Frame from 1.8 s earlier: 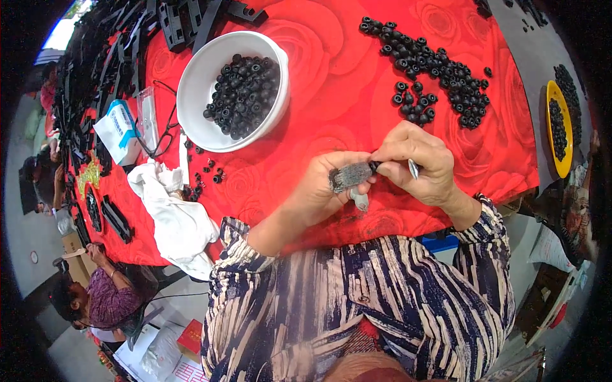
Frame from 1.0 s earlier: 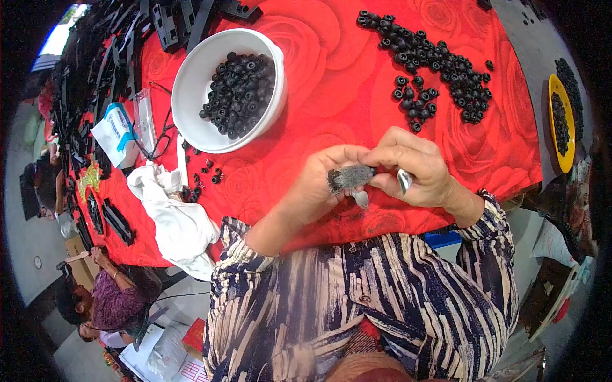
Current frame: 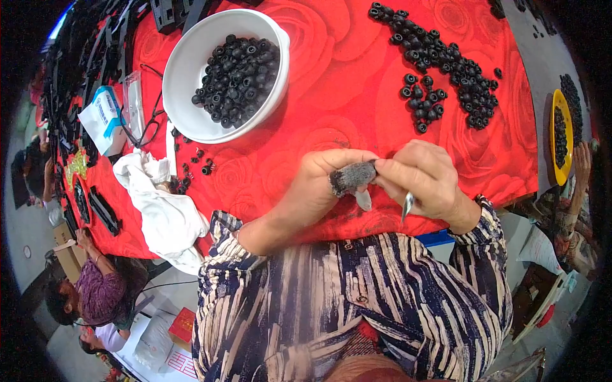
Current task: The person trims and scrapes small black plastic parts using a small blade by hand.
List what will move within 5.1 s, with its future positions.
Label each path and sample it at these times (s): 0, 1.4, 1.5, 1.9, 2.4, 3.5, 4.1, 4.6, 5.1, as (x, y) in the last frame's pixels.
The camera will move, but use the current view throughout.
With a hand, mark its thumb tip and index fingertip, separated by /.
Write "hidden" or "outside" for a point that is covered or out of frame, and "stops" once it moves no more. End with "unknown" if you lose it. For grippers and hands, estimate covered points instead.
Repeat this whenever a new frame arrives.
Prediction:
small metal blade: (407, 204) (381, 149) (381, 148) (380, 151) (376, 152) (389, 160) (397, 188) (379, 143) (378, 147)
small round black plastic part: (374, 165) (368, 158) stops
left hand: (362, 171)/(377, 161) (354, 166)/(370, 153) (354, 167)/(370, 153) (351, 169)/(368, 155) (347, 169)/(365, 155) (356, 164)/(372, 157) (360, 170)/(372, 158) (351, 161)/(366, 151) (352, 164)/(367, 154)
right hand: (379, 182)/(383, 163) (386, 159)/(380, 145) (386, 159)/(380, 144) (386, 158)/(380, 146) (385, 159)/(378, 146) (385, 167)/(379, 145) (380, 173)/(379, 156) (387, 149)/(379, 138) (385, 153)/(382, 142)

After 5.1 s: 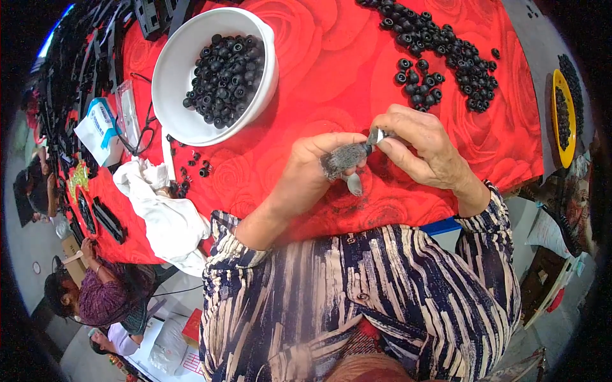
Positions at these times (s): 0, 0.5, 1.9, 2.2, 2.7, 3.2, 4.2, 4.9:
small metal blade: (377, 136) (377, 140) (378, 144) (400, 135) (393, 145) (392, 181) (406, 176) (397, 180)
small round black plastic part: (367, 148) (367, 153) (367, 154) (354, 134) hidden hidden hidden hidden
small round black plastic part: hidden hidden hidden hidden hidden (374, 167) (374, 153) (371, 148)
left hand: (351, 155)/(365, 144) (352, 160)/(367, 148) (353, 161)/(368, 146) (338, 139)/(347, 120) (365, 165)/(366, 138) (362, 170)/(375, 172) (362, 155)/(375, 149) (355, 155)/(368, 142)
right hand: (384, 142)/(380, 131) (386, 145)/(378, 136) (385, 151)/(379, 140) (392, 152)/(384, 141) (377, 158)/(376, 137) (382, 186)/(367, 153) (377, 163)/(375, 149) (375, 160)/(378, 146)

